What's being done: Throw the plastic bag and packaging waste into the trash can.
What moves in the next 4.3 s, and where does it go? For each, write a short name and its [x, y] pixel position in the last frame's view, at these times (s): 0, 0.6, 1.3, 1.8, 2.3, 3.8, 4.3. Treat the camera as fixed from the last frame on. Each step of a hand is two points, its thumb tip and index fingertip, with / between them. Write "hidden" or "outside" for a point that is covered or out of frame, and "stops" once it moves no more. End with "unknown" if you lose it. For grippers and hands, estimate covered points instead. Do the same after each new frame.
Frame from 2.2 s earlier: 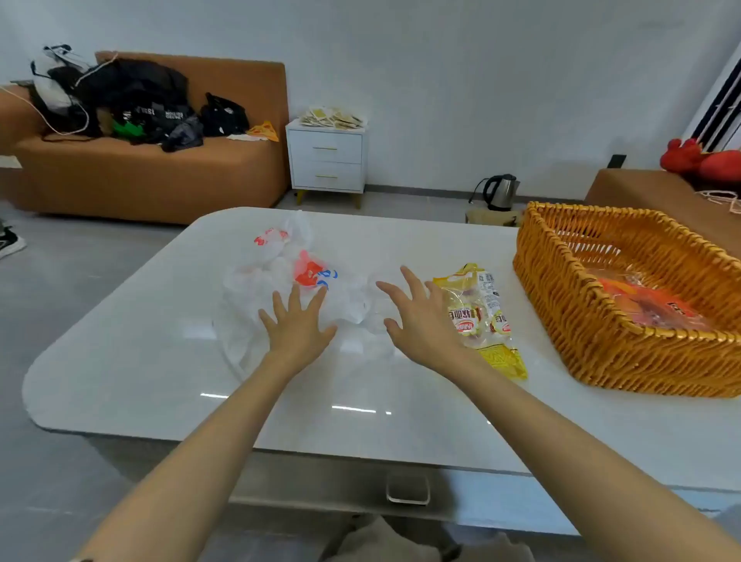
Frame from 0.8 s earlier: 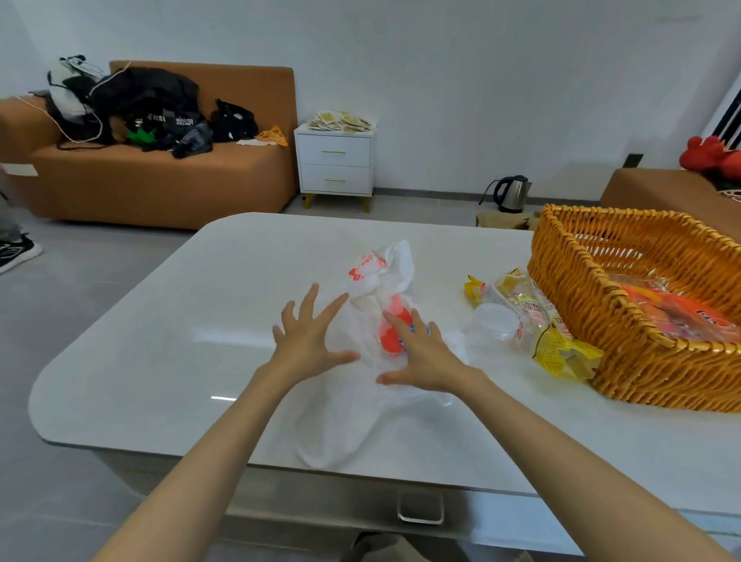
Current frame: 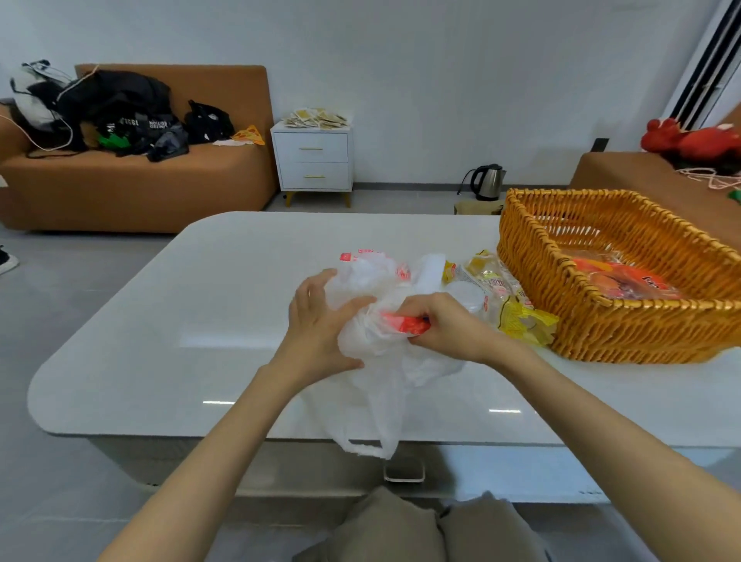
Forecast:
white plastic bag with red print: [376, 336] [708, 463] outside outside outside hidden hidden
left hand: [371, 359]/[374, 293] [651, 393]/[627, 340] outside outside outside [493, 343]/[447, 286] [482, 323]/[445, 273]
right hand: [409, 335]/[396, 339] [666, 440]/[696, 324] outside outside outside [524, 346]/[539, 295] [543, 326]/[529, 313]

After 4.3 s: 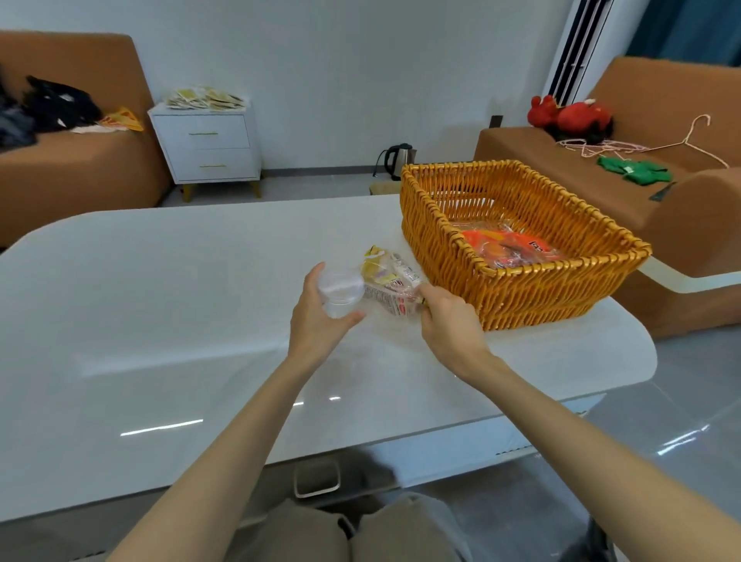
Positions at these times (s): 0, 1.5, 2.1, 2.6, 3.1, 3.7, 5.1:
yellow and clear empty wrapper: [391, 279] outside outside outside stops
small clear plastic jar: [342, 291] outside [730, 545] outside outside outside hidden
left hand: [366, 310]/[324, 261] outside/[691, 465] outside/[672, 481] outside/[705, 548] outside/[625, 522] outside/[639, 515] [541, 266]/[505, 276]
right hand: [427, 304]/[414, 292] outside outside outside/[730, 548] outside outside [520, 273]/[522, 243]

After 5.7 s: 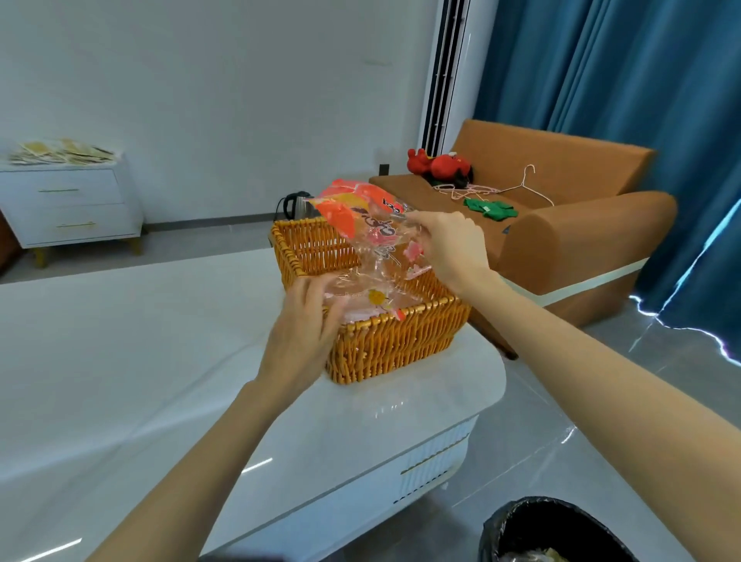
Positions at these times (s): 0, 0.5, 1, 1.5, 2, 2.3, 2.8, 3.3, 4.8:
red and clear empty wrapper: [373, 232] [483, 359] [580, 541] outside outside outside outside outside outside
black trash bin liner: [553, 533] [553, 533] [553, 533] [553, 533] [553, 533] outside outside outside outside
left hand: [343, 292]/[336, 273] [475, 433]/[487, 312] [543, 541]/[565, 479] outside/[557, 537] outside outside outside outside outside/[500, 538]
right hand: [431, 223]/[407, 207] [568, 345]/[540, 327] outside/[592, 526] outside/[600, 556] outside outside [531, 523]/[525, 505] [504, 489]/[497, 489] outside

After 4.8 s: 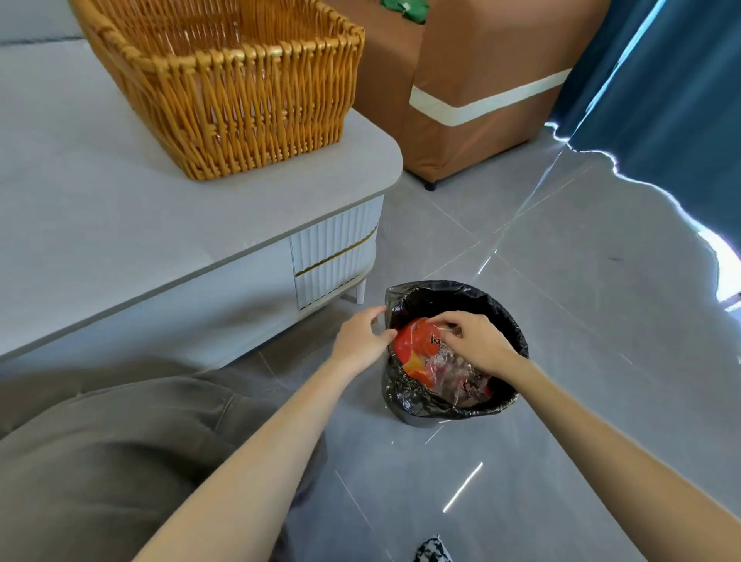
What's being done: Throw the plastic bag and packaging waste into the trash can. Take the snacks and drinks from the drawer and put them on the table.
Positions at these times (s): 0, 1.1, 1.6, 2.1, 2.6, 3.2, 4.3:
black trash bin liner: [454, 350] [342, 328] stops
white drawer with metal handle: [150, 324] [150, 324] [87, 373] [58, 484] outside stops
blue-edged cracker packet: hidden hidden hidden outside [39, 490] [25, 412] outside
brown snack in clear wrapper: hidden hidden hidden hidden outside outside [56, 427]
left hand: [398, 327]/[386, 302] outside outside outside outside outside outside
right hand: [442, 330]/[425, 320] outside [18, 468]/outside outside [11, 480]/outside outside [51, 430]/[48, 400]

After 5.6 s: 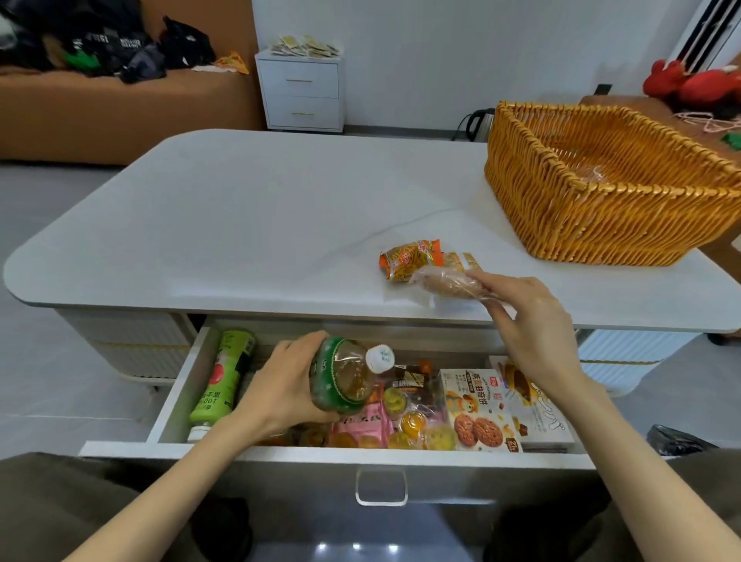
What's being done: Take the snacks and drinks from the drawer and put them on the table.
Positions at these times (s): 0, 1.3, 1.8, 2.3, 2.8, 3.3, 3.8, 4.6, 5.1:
brown snack in clear wrapper: [449, 283] [419, 212] stops
green-label tea bottle: [342, 373] [355, 167] stops
orange jelly cup: [343, 440] [343, 440] [343, 440] [343, 440] [343, 440] [346, 419] [362, 369] [393, 271] [422, 247]
pale green jelly cup: hidden hidden [366, 429] [366, 429] [366, 429] [366, 429] [371, 430] [395, 243] [470, 242]
orange jelly cup: [413, 424] [413, 424] [413, 424] [413, 424] [413, 406] [411, 407] [419, 392] [464, 273] [442, 241]
pale green jelly cup: [439, 437] [439, 437] [439, 437] hidden hidden hidden hidden hidden [481, 268]
left hand: [349, 417]/[336, 338] [365, 182]/[347, 156] [345, 231]/[351, 210] [365, 410]/[371, 382] [353, 431]/[375, 405] [355, 430]/[379, 398] [360, 423]/[392, 419] [399, 262]/[398, 234] [422, 244]/[421, 212]
right hand: [487, 299]/[472, 269] [430, 233]/[430, 206] [433, 259]/[417, 244] [407, 426]/[398, 394] [415, 406]/[403, 393] [401, 410]/[394, 389] [413, 389]/[405, 379] [467, 272]/[463, 259] [466, 271]/[487, 269]

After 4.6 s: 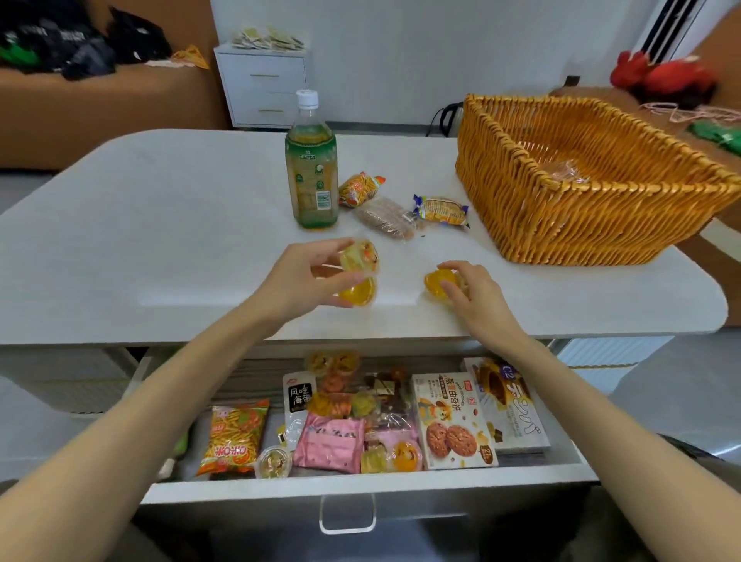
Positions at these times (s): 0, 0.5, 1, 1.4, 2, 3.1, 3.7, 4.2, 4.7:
orange snack packet: [234, 437] [234, 437] [234, 437] [234, 437] [234, 437] [240, 459] [272, 417] [368, 264] [386, 243]
orange jelly cup: [358, 290] [393, 257] [382, 233] stops
pale green jelly cup: [359, 257] [445, 248] stops
orange jelly cup: [440, 283] [415, 248] stops
pale green jelly cup: hidden [460, 276] [493, 261] stops
pale green jelly cup: [273, 462] [273, 462] [273, 462] [273, 462] [287, 460] [268, 431] [298, 368] [351, 233] [361, 218]
yellow-green jelly cup: [374, 460] [374, 460] [374, 460] [374, 460] [374, 460] [362, 466] [369, 401] [439, 258] hidden
orange jelly cup: [405, 455] [405, 455] [405, 455] [405, 455] hidden hidden [405, 406] [430, 316] [448, 249]
left hand: [363, 280]/[362, 246] [394, 252]/[391, 217] [405, 268]/[406, 238] [361, 364]/[378, 344] [281, 471]/[294, 449] [265, 419]/[249, 432] [296, 359]/[272, 389] [345, 234]/[338, 250] [355, 217]/[336, 215]
right hand: [443, 283]/[438, 268] [442, 282]/[464, 279] [443, 273]/[435, 255] [421, 369]/[413, 371] [381, 459]/[358, 446] [359, 468]/[352, 458] [365, 377]/[353, 393] [428, 263]/[437, 243] [446, 235]/[455, 214]

